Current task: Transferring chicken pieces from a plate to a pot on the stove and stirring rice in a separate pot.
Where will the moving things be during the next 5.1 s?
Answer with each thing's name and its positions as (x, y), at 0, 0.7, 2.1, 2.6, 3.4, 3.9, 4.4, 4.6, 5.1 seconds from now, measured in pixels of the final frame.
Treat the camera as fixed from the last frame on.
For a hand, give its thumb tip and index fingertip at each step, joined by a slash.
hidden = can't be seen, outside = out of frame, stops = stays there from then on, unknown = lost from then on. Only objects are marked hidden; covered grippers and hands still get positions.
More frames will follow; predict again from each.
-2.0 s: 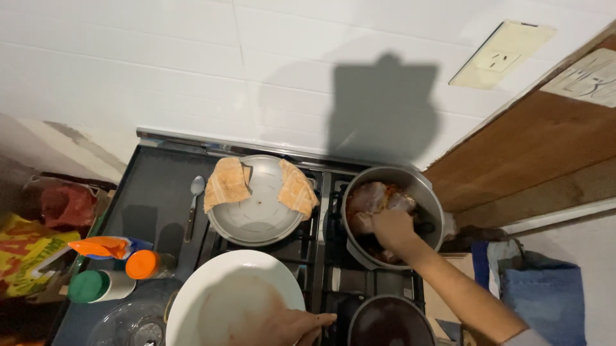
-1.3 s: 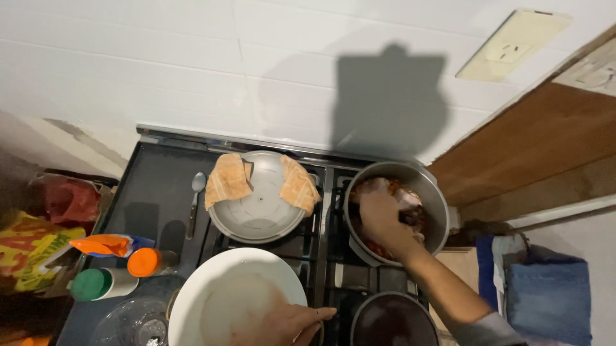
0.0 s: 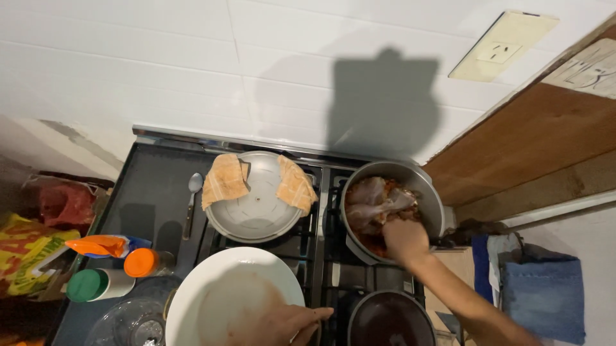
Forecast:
black plastic spatula: hidden hidden hidden (453, 196) (429, 237) (415, 227) (411, 236) stops
darker raw chicken piece: (393, 225) hidden (395, 240) stops
left hand: (315, 327)/(327, 312) (311, 327)/(326, 309) (312, 345)/(326, 331) unknown
right hand: (394, 240)/(396, 240) (386, 221)/(386, 218) (427, 196)/(433, 194) (420, 186)/(419, 187) (436, 254)/(439, 247) (428, 255)/(434, 253) (424, 265)/(429, 266) (422, 261)/(429, 264) (419, 267)/(424, 273)

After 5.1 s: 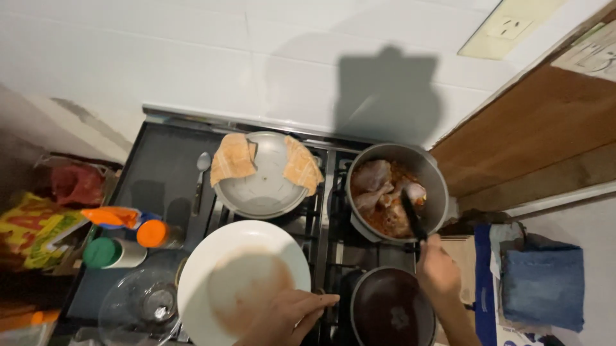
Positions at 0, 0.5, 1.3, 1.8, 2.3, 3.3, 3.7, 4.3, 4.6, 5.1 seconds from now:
black plastic spatula: (413, 215) (271, 263) (261, 281) stops
large metal pot lid with maroon top: (263, 178) (263, 178) (264, 178) (290, 159) (454, 182) (411, 190) (398, 190) (396, 178) (392, 178) (405, 190)
light orange kitchen towel: (233, 159) (233, 159) (235, 157) (245, 128) (410, 214) (430, 239) (414, 237) (414, 221) (404, 219) (462, 219)
left hand: (318, 314)/(333, 297) (216, 245)/(224, 223) (217, 180)/(220, 154) (218, 159)/(230, 126) (383, 201)/(398, 179) (385, 226)/(379, 232) (371, 229)/(363, 233) (370, 225)/(360, 220) (366, 220)/(357, 221) (394, 226)/(383, 190)
right hand: (423, 246)/(428, 252) (298, 292)/(293, 260) (299, 175)/(315, 165) (349, 157)/(344, 154) (463, 188)/(446, 181) (480, 228)/(470, 222) (459, 229)/(449, 224) (466, 209)/(473, 210) (438, 202)/(441, 206) (551, 242)/(519, 207)

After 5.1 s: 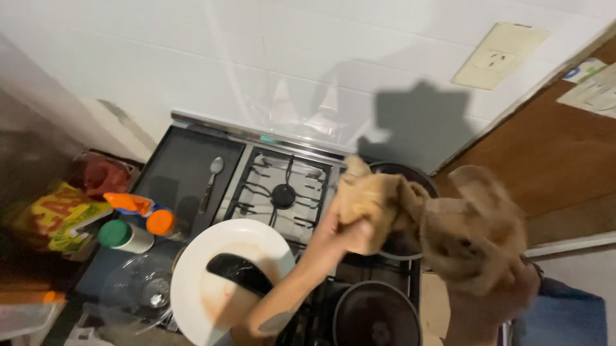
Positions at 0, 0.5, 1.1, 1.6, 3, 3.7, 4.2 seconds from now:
light orange kitchen towel: (424, 219) (287, 293) outside outside outside outside outside
left hand: (365, 224)/(362, 193) outside/(289, 292) (221, 344)/(200, 304) outside/(57, 344) outside/(111, 322) (169, 337)/(170, 314) (178, 325)/(181, 316)
right hand: (510, 250)/(487, 218) outside outside outside (256, 306)/(260, 289) (272, 240)/(275, 231) (268, 235)/(275, 230)

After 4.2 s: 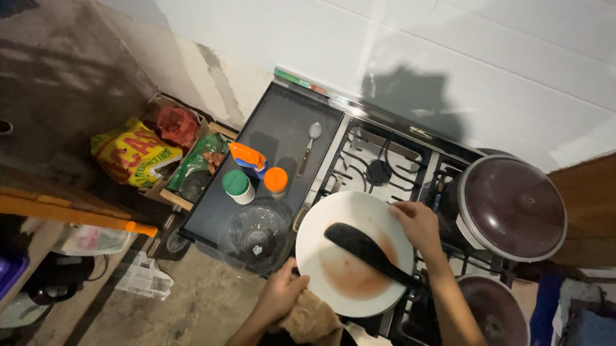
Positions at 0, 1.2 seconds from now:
white plate: (354, 254) (276, 295)
black plastic spatula: (371, 253) (308, 276)
light orange kitchen towel: (310, 320) outside
left hand: (307, 277)/(306, 269) (238, 345)/(244, 320)
right hand: (393, 209)/(397, 204) (347, 217)/(339, 211)

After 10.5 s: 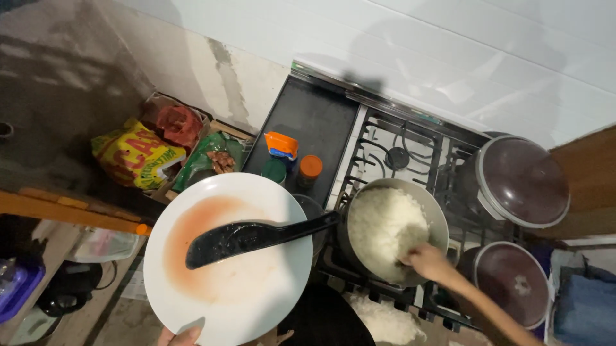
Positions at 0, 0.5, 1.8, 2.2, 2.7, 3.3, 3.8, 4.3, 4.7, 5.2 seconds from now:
white plate: hidden (222, 264) outside outside outside hidden hidden hidden hidden outside
black plastic spatula: hidden (251, 241) outside outside outside hidden hidden hidden hidden outside
light orange kitchen towel: hidden (264, 345) outside outside outside outside hidden hidden hidden outside
metal spoon with dark handle: (401, 261) (417, 260) hidden hidden hidden hidden hidden hidden hidden hidden
clear glass bowl: (310, 213) (310, 213) hidden outside outside hidden hidden outside outside outside
right hand: (405, 256)/(408, 254) (429, 267)/(447, 275) unknown

